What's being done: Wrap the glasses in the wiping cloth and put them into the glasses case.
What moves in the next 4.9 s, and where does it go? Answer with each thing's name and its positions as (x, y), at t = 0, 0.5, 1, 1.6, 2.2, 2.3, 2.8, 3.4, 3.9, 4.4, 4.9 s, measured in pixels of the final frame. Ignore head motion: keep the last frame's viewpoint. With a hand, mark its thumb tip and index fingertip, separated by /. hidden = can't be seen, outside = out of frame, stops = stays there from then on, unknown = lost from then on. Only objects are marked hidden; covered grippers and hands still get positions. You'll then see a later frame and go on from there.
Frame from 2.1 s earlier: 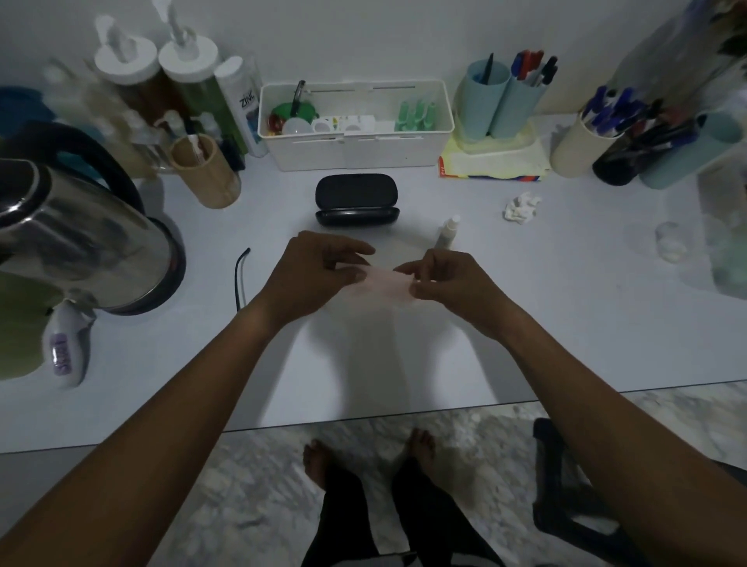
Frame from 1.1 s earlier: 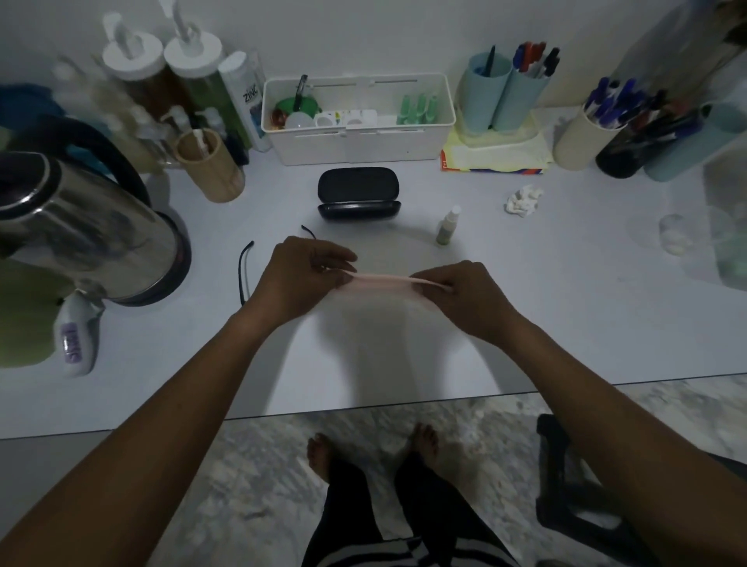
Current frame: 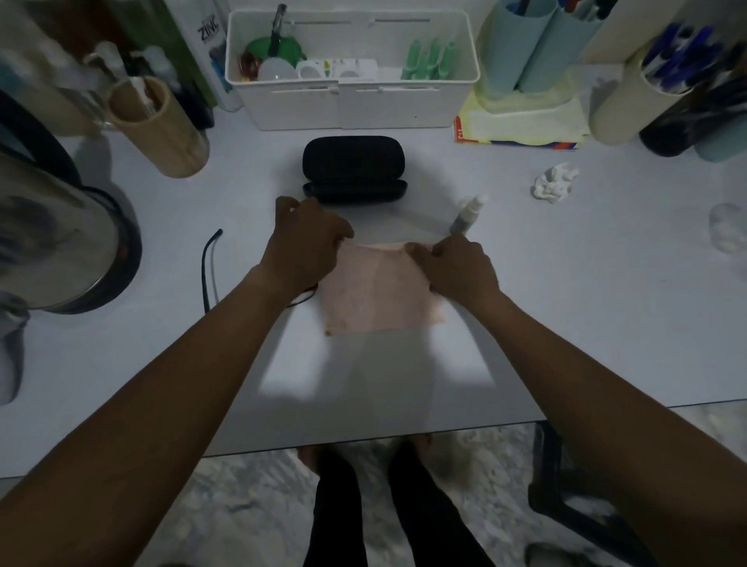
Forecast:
black-framed glasses: (239, 292) (239, 292) (277, 297) (269, 322) (271, 341) (279, 345) (323, 252) (374, 261) stops
left hand: (328, 241)/(346, 235) (355, 288)/(349, 263) (291, 285)/(288, 271) (263, 333)/(264, 333) (273, 270)/(280, 272) (275, 270)/(285, 275) (250, 237)/(265, 244) (318, 282)/(327, 280) (321, 282)/(324, 274) (320, 287)/(317, 276) (325, 289)/(316, 273)
right hand: (412, 243)/(433, 280) (401, 287)/(408, 267) (355, 286)/(355, 278) (307, 278)/(307, 276) (303, 281)/(300, 289) (302, 280)/(298, 281) (356, 270)/(366, 273) (427, 264)/(418, 255) (424, 265)/(417, 255) (422, 271)/(416, 259) (418, 268)/(418, 256)

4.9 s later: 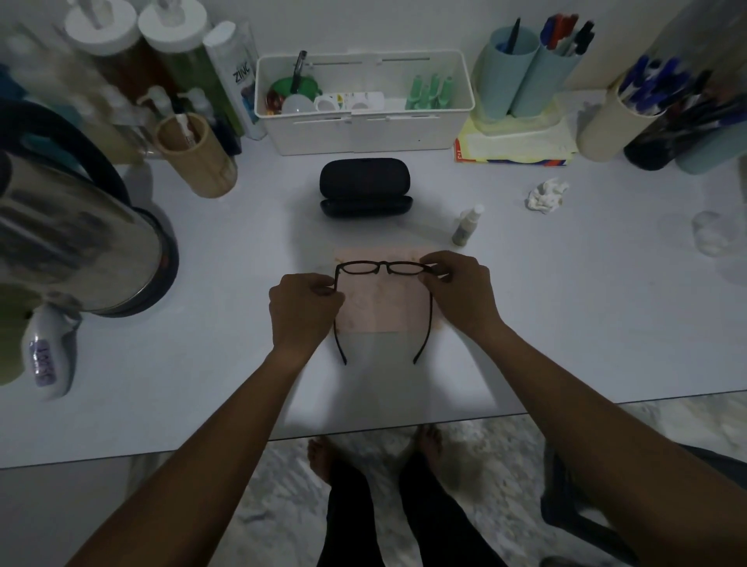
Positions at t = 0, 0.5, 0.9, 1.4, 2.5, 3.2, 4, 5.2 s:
pink wiping cloth: (383, 293) (383, 293) (383, 284) (378, 260) (380, 276) (377, 263) (373, 270) (416, 282)
black-framed glasses: (383, 268) (383, 270) (383, 270) (381, 255) (381, 273) (380, 272) (378, 277) (401, 287)
left hand: (342, 292)/(333, 278) (351, 238)/(348, 232) (344, 250)/(343, 251) (351, 236)/(352, 225) (357, 308)/(357, 302) (351, 271)/(356, 271) (350, 252)/(357, 251) (391, 271)/(392, 266)
right hand: (424, 273)/(423, 262) (417, 243)/(413, 236) (413, 255)/(408, 253) (414, 235)/(409, 234) (402, 301)/(404, 298) (407, 266)/(406, 267) (400, 273)/(393, 256) (424, 325)/(419, 313)

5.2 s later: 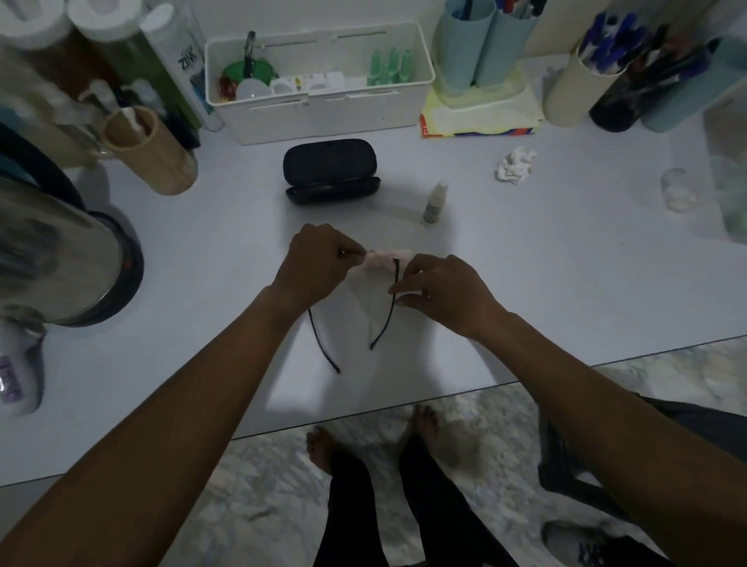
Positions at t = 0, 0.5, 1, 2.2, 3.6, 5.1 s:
pink wiping cloth: (379, 260) (361, 271) (340, 270) (350, 276) (322, 167) (327, 229)
black-framed glasses: (373, 269) (354, 280) (341, 279) (352, 288) (320, 158) (327, 218)
black glasses case: (331, 172) (331, 172) (331, 172) (331, 172) (331, 172) (320, 219)
left hand: (362, 253)/(363, 249) (349, 260)/(358, 253) (309, 321)/(314, 310) (322, 294)/(326, 272) (295, 161)/(289, 153) (303, 212)/(298, 218)
right hand: (400, 305)/(395, 294) (367, 278)/(374, 258) (369, 278)/(364, 259) (379, 290)/(363, 272) (353, 154)/(358, 148) (364, 220)/(355, 210)

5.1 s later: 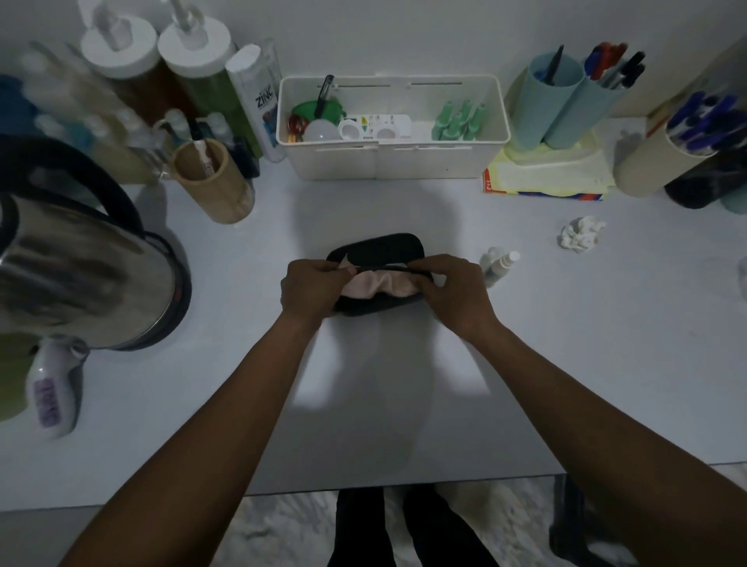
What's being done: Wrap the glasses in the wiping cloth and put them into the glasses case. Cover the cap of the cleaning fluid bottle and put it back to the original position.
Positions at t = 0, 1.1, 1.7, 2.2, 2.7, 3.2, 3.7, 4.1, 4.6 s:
black-framed glasses: (383, 271) (383, 273) (381, 264) (378, 286) hidden hidden hidden hidden hidden
black glasses case: (377, 274) (388, 264) (382, 264) (380, 267) (379, 271) (381, 267) (380, 201) (377, 187) (382, 183)
left hand: (361, 266)/(352, 267) (362, 307)/(357, 269) (355, 290)/(359, 256) (352, 294)/(343, 245) (356, 292)/(350, 258) (354, 288)/(349, 255) (357, 223)/(350, 189) (359, 207)/(349, 175) (377, 218)/(360, 185)
right hand: (419, 276)/(411, 265) (425, 283)/(422, 263) (425, 250)/(430, 244) (417, 284)/(418, 252) (422, 287)/(412, 264) (420, 286)/(412, 260) (411, 224)/(412, 194) (404, 210)/(409, 178) (411, 185)/(427, 149)

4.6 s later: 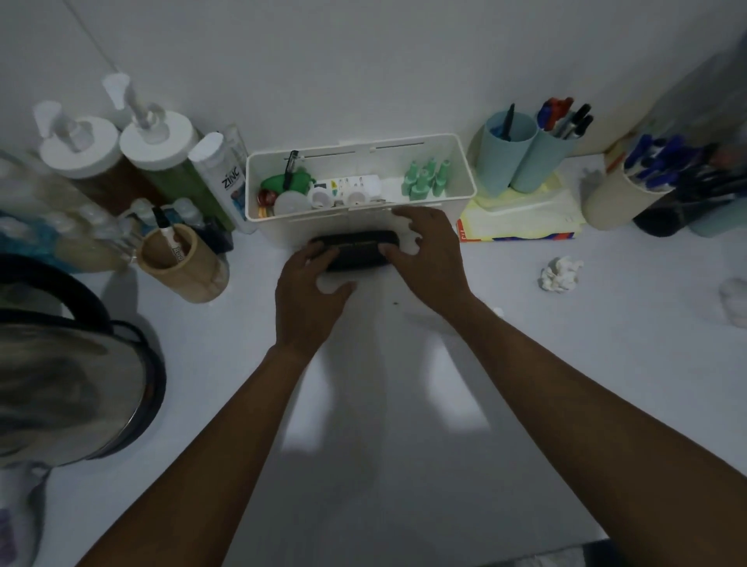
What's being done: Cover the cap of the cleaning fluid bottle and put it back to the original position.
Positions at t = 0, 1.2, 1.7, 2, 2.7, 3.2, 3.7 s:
black glasses case: (355, 250) (372, 256) (372, 256) (372, 256) (372, 256) (364, 247) (358, 245)
small cleaning fluid spray bottle: (497, 313) (475, 321) (476, 320) (476, 321) (481, 323) (429, 236) (419, 225)
small clear bottle cap: hidden (501, 290) (506, 305) (496, 308) (484, 311) (431, 224) (421, 212)
left hand: (354, 284)/(334, 252) (486, 333)/(475, 312) (483, 334)/(474, 314) (485, 334)/(476, 313) (480, 338)/(478, 313) (388, 258)/(384, 240) (380, 258)/(377, 245)
right hand: (384, 250)/(396, 213) (503, 302)/(497, 287) (501, 314)/(508, 298) (496, 314)/(486, 298) (481, 320)/(479, 313) (431, 221)/(428, 245) (418, 220)/(418, 226)

